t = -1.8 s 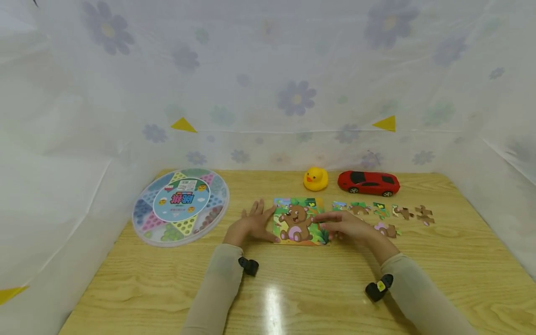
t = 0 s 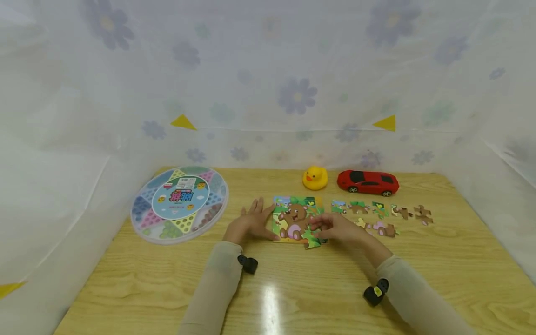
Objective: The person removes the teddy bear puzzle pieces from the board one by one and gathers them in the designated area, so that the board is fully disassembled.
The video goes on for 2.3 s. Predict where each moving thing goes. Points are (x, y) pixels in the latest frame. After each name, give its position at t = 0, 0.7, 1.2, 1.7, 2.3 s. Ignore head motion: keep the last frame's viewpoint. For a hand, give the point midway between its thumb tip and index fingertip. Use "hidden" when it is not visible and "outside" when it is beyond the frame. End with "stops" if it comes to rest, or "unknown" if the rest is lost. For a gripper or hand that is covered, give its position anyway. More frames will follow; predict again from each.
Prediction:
green leafy corner puzzle piece: (314, 239) (314, 238) (317, 237) (337, 234) hidden
right hand: (314, 229) (313, 236) (317, 237) (339, 233) unknown

